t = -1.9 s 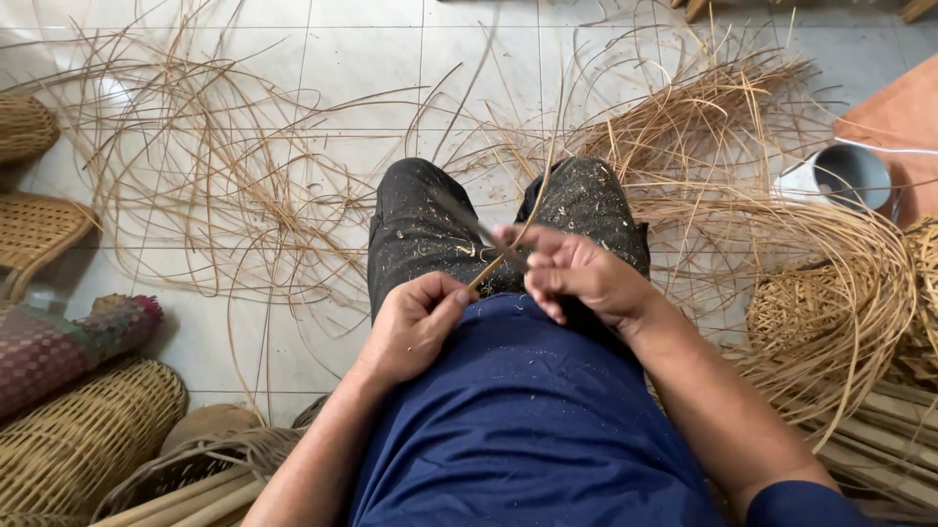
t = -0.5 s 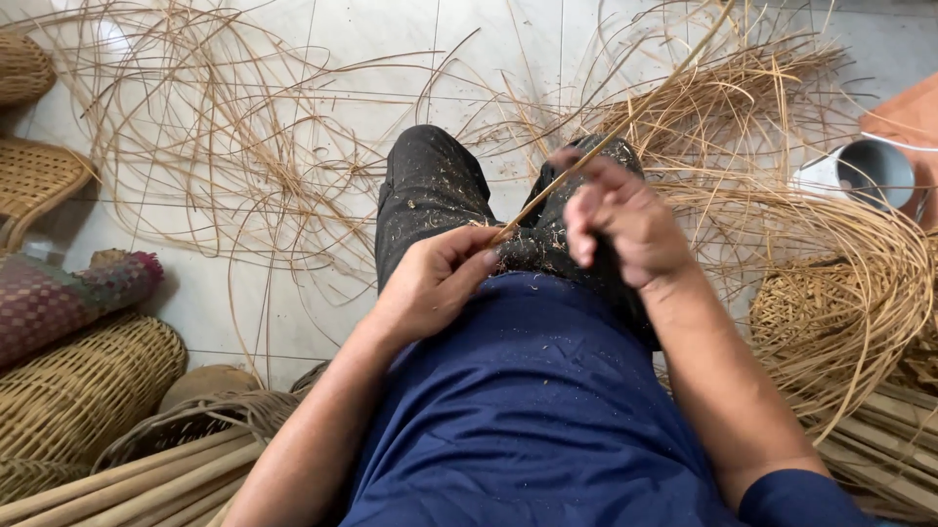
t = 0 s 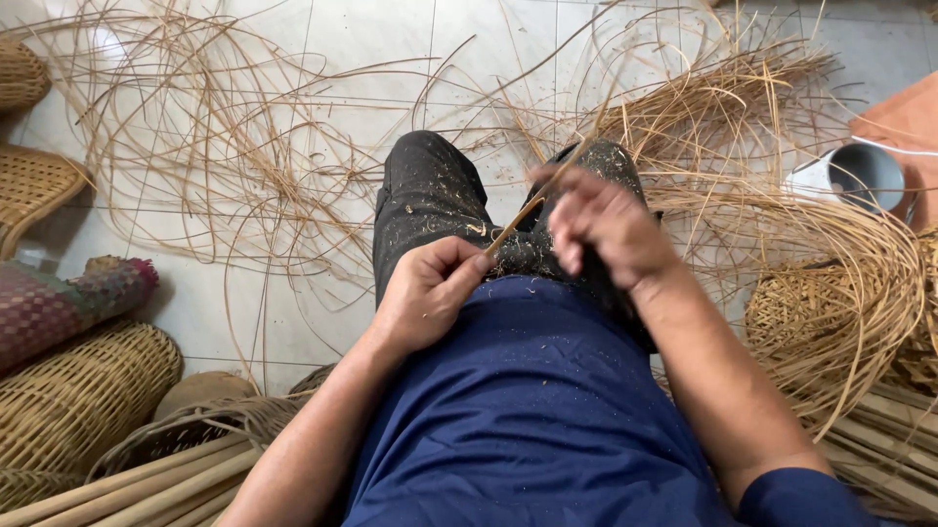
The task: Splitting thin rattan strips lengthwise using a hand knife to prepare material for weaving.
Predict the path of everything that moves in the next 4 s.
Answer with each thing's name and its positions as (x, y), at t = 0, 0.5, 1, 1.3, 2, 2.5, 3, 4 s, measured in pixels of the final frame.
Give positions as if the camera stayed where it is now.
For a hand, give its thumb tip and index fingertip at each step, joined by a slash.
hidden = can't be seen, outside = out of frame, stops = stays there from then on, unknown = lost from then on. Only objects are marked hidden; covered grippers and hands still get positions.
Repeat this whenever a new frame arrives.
hand knife with black handle: (575, 208) (546, 188) (525, 214) (492, 238) (485, 231) (485, 237) (483, 229) (543, 186)
thin rattan strip: (539, 196) (540, 194) (536, 190) (524, 197) (521, 191) (523, 191) (533, 196) (532, 212)
left hand: (484, 262)/(488, 273) (484, 263)/(494, 254) (481, 261)/(491, 260) (510, 249)/(509, 256) (498, 238)/(505, 251) (496, 244)/(501, 256) (493, 241)/(498, 259) (480, 253)/(497, 240)
right hand: (559, 213)/(536, 168) (561, 212)/(538, 184) (542, 237)/(520, 198) (520, 268)/(495, 212) (511, 264)/(509, 210) (509, 270)/(511, 218) (509, 263)/(513, 220) (549, 214)/(543, 168)

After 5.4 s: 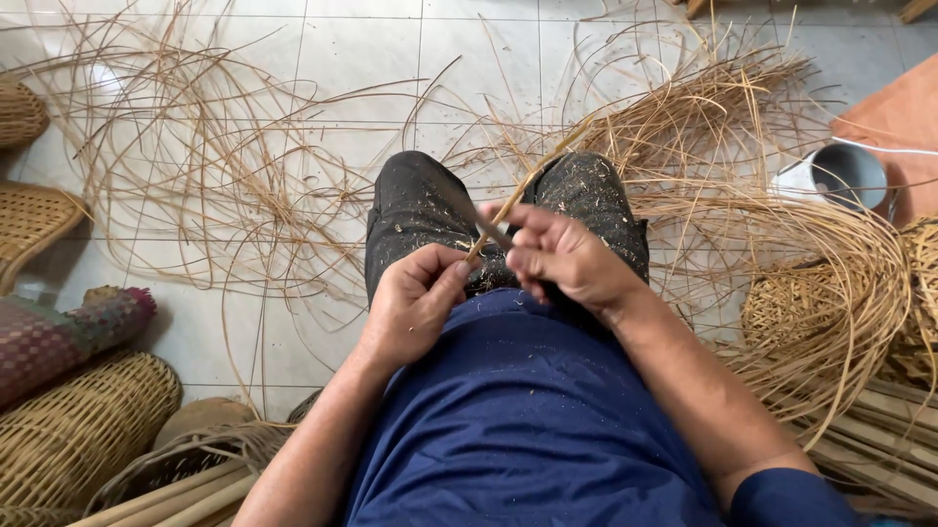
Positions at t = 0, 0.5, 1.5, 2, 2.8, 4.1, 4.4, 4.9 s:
hand knife with black handle: (501, 240) (478, 247) (481, 234) (485, 240) (483, 254) (470, 247) (472, 240) (463, 242)
thin rattan strip: (509, 205) (527, 207) (521, 200) (515, 211) (507, 206) (504, 202) (519, 201) (514, 207)
left hand: (468, 267)/(476, 273) (485, 259)/(489, 258) (474, 256)/(484, 261) (475, 263)/(491, 256) (468, 266)/(481, 263) (484, 260)/(493, 255) (478, 257)/(477, 272) (476, 257)/(478, 264)
right hand: (509, 256)/(486, 212) (501, 267)/(482, 233) (498, 263)/(495, 244) (499, 273)/(488, 242) (500, 284)/(470, 240) (496, 283)/(489, 226) (496, 274)/(498, 214) (495, 277)/(474, 229)

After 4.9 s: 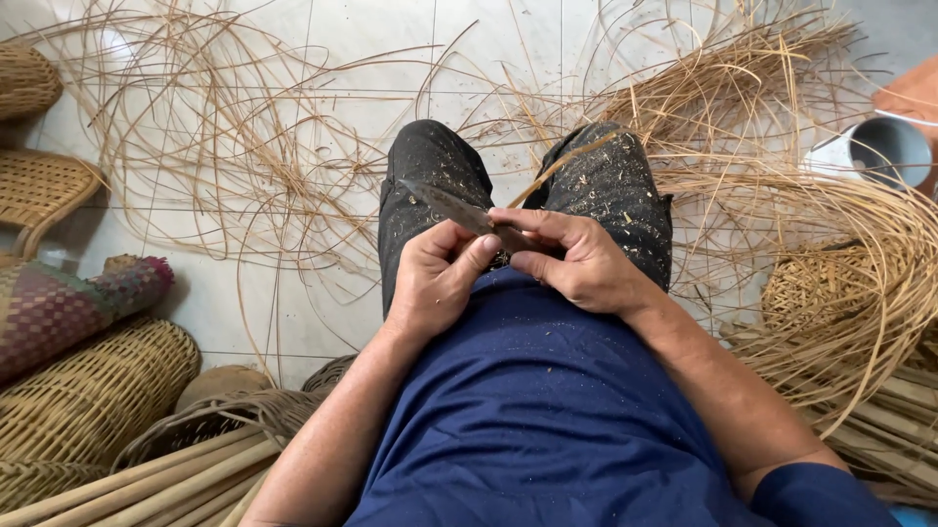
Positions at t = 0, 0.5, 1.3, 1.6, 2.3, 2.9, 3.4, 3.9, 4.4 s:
hand knife with black handle: (481, 221) (516, 223) (642, 203) (623, 206) (508, 235) (503, 226) (496, 221) stops
thin rattan strip: (535, 186) (549, 197) (557, 162) (547, 184) (554, 187) (536, 177) (521, 170) (536, 175) (520, 176)
left hand: (495, 237)/(496, 244) (500, 246)/(515, 240) (481, 254)/(491, 261) (483, 259)/(494, 269) (493, 252)/(505, 249) (506, 250)/(514, 248) (510, 228)/(513, 240) (513, 234)/(514, 238) (482, 230)/(492, 242)
right hand: (513, 258)/(493, 208) (542, 257)/(517, 213) (616, 183)/(594, 129) (603, 191)/(583, 134) (529, 262)/(502, 226) (527, 250)/(504, 203) (517, 254)/(506, 199) (519, 258)/(502, 214) (520, 263)/(529, 175)

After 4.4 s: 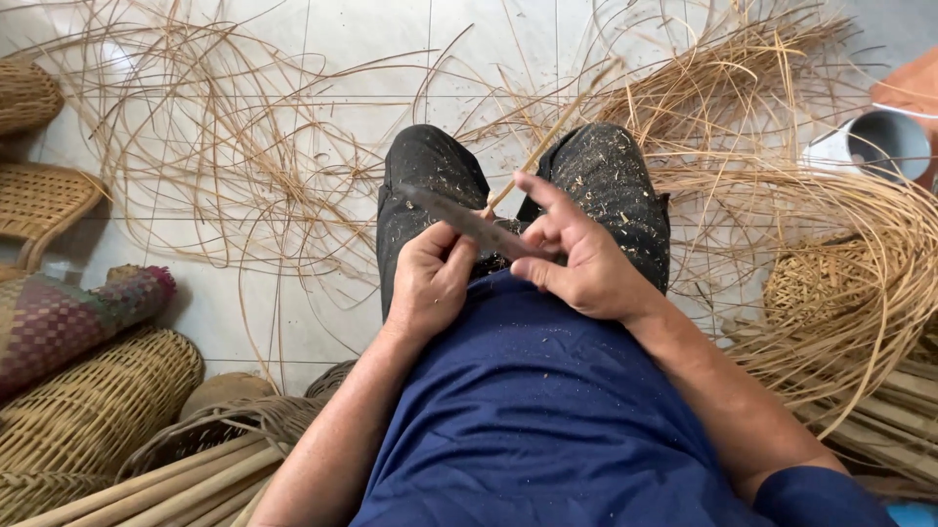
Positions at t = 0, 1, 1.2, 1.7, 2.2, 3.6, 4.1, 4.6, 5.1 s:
hand knife with black handle: (487, 231) (612, 212) (599, 207) (512, 248) (524, 233) (493, 222) (482, 213) (642, 185) (598, 202)
thin rattan strip: (513, 181) (551, 185) (545, 186) (531, 192) (542, 189) (525, 172) (525, 170) (558, 171) (549, 176)
left hand: (477, 237)/(486, 248) (487, 258)/(501, 255) (483, 257)/(490, 266) (485, 254)/(490, 266) (495, 257)/(503, 262) (502, 234)/(513, 230) (494, 229)/(502, 245) (489, 233)/(507, 234) (492, 246)/(506, 242)
right hand: (515, 268)/(521, 180) (592, 186)/(574, 146) (575, 199)/(550, 157) (532, 279)/(506, 230) (540, 252)/(513, 208) (513, 255)/(498, 193) (507, 254)/(515, 196) (643, 140)/(645, 93) (582, 192)/(562, 150)

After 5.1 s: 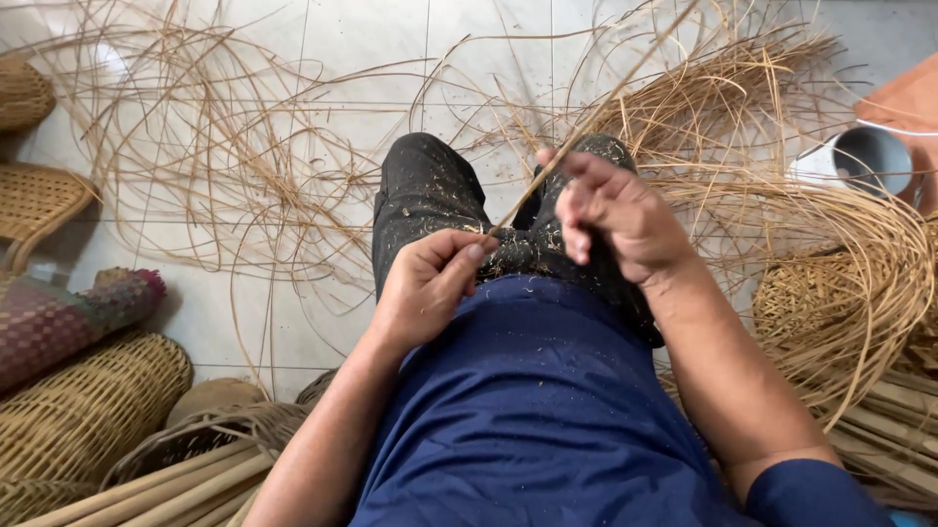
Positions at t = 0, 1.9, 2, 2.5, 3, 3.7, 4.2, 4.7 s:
hand knife with black handle: (586, 208) (566, 219) (544, 234) (498, 246) (709, 220) (711, 201) (492, 255) (539, 233)
thin rattan strip: (538, 181) hidden (376, 140) (535, 197) (477, 231) (492, 280) (545, 215) (522, 247)
left hand: (481, 251)/(496, 246) (94, 35)/(127, 58) (335, 167)/(356, 138) (473, 272)/(480, 260) (410, 314)/(427, 301) (406, 338)/(426, 332) (493, 267)/(508, 271) (454, 327)/(473, 311)
right hand: (571, 198)/(551, 156) (576, 258)/(557, 213) (563, 275)/(542, 232) (523, 280)/(491, 229) (704, 182)/(671, 120) (728, 139)/(730, 81) (521, 287)/(494, 236) (562, 266)/(542, 208)

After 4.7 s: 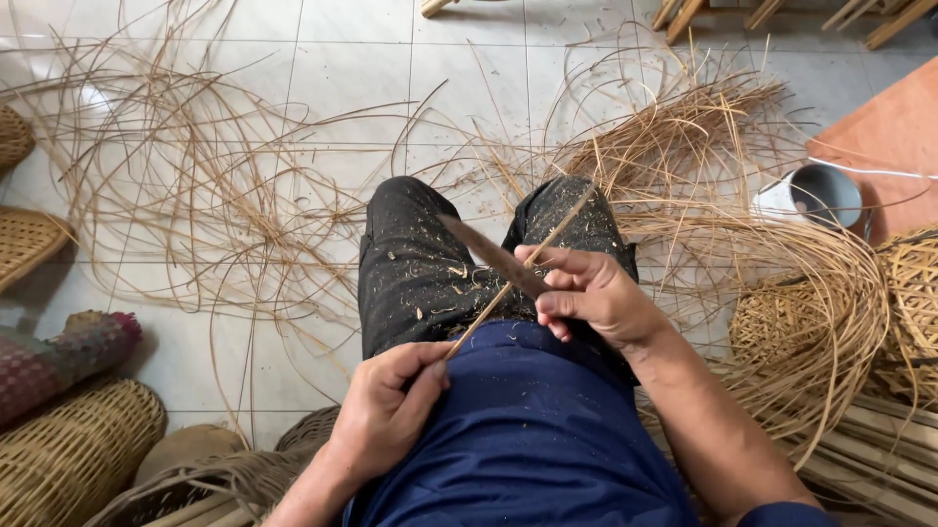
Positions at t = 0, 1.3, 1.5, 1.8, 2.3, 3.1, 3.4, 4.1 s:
hand knife with black handle: (520, 275) (544, 281) (530, 266) (487, 303) (524, 286) (642, 267) (581, 278) (516, 296)
thin rattan strip: (504, 290) (493, 255) (515, 267) (529, 267) (523, 254) (530, 272) (499, 257) (519, 258)
left hand: (440, 372)/(458, 354) (443, 316)/(459, 307) (470, 319)/(482, 318) (476, 316)/(481, 325) (470, 311)/(484, 309) (447, 353)/(453, 355) (447, 326)/(457, 329) (460, 326)/(467, 333)
right hand: (543, 307)/(523, 251) (543, 291)/(508, 244) (543, 288)/(523, 248) (512, 330)/(484, 290) (547, 318)/(516, 265) (642, 205)/(628, 171) (571, 290)/(539, 243) (543, 326)/(513, 276)

